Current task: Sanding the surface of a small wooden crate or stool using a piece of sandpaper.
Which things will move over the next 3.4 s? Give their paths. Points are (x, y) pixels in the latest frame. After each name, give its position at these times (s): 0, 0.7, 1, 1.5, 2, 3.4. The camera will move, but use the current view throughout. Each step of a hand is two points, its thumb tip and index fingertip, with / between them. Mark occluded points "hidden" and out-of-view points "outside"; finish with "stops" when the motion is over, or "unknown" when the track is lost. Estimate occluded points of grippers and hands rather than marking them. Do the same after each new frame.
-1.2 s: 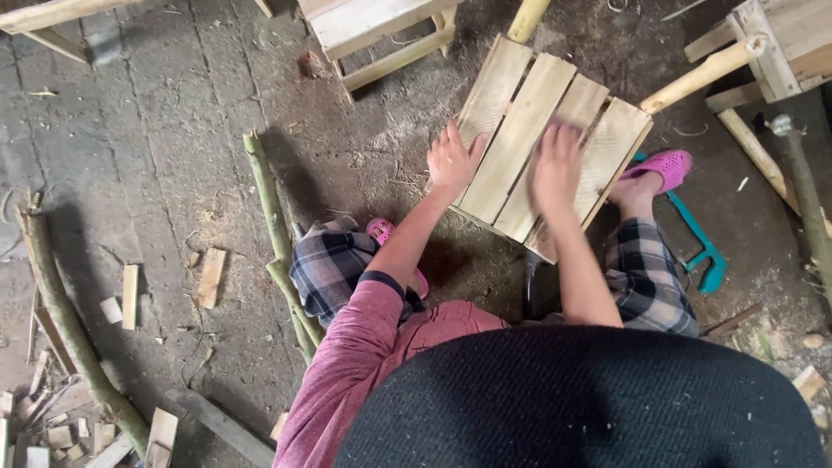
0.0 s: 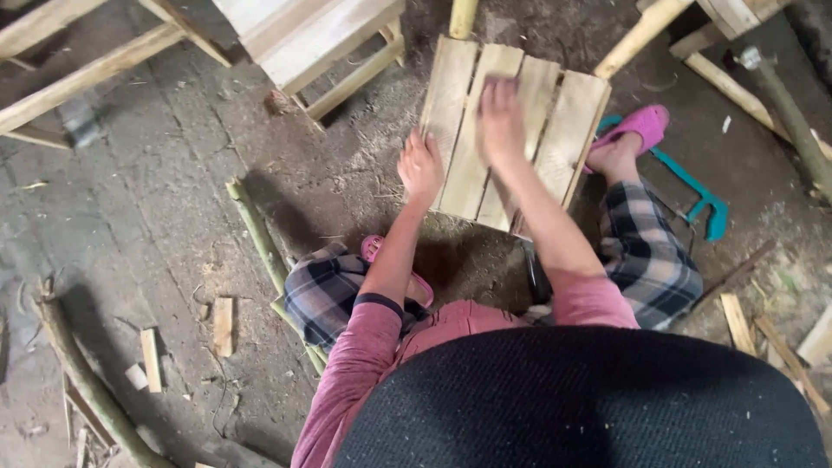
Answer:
brown sandpaper piece: (499, 96) (494, 126) (517, 151) (506, 200) (513, 143) (565, 138)
left hand: (429, 136)/(417, 129) (436, 136)/(415, 127) (437, 134)/(418, 128) (437, 137)/(419, 128) (463, 159)/(461, 151) (464, 226)/(470, 226)
right hand: (485, 113)/(488, 90) (480, 138)/(487, 109) (509, 155)/(510, 133) (506, 210)/(496, 181) (496, 157)/(501, 131) (541, 157)/(557, 130)

